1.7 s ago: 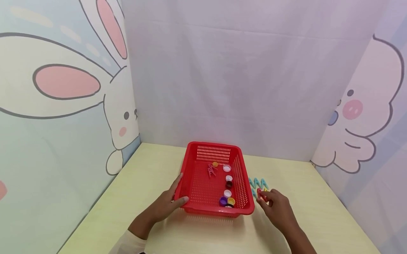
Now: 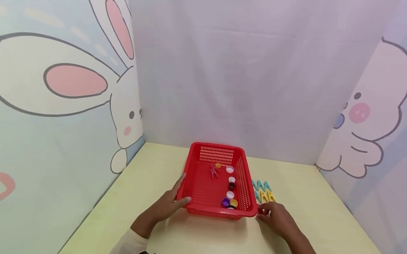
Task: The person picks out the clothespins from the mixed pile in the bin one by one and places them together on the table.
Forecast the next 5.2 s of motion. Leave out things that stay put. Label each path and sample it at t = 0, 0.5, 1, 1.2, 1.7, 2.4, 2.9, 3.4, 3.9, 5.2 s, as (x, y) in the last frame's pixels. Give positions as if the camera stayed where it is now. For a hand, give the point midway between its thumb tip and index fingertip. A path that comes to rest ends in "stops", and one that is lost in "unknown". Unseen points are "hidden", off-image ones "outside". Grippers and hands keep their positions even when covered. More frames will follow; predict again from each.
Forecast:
right hand: (258, 217) (260, 213) (262, 212) (264, 208) (255, 196) (227, 188) (223, 185) (216, 170) (211, 161) (217, 177)

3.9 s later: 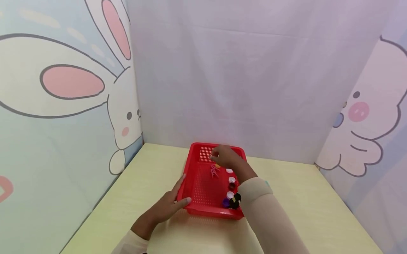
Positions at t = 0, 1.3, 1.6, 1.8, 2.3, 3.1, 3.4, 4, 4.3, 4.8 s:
red clothespin: (214, 173) (213, 173) (214, 171) (215, 170) (214, 163) (234, 151) (244, 159) (261, 184) (265, 192) (268, 199)
right hand: (210, 162) (217, 178) unknown

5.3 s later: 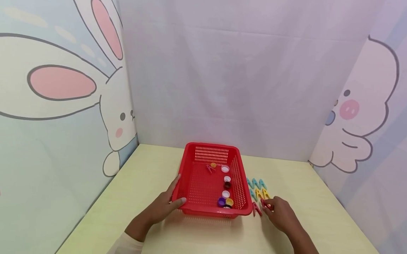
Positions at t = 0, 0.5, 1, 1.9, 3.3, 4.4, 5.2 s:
right hand: (264, 210) (263, 213) (262, 214) (267, 206) (241, 183) (220, 155) (212, 167)

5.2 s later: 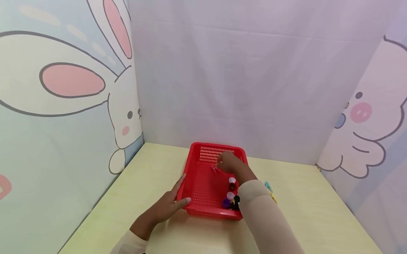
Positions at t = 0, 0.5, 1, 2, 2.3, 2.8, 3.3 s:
red clothespin: (215, 169) (215, 169) (215, 169) (215, 169) (216, 166) (219, 157) hidden
right hand: (217, 167) (219, 174) (222, 178) (216, 176) (215, 172) (217, 163) unknown

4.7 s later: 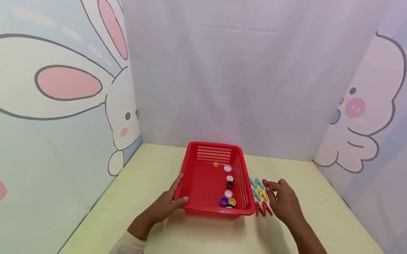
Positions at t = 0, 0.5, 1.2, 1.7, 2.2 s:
red clothespin: (268, 186) (275, 195) (276, 204) (276, 206) hidden
right hand: (268, 190) (275, 199) (275, 208) (275, 211) unknown

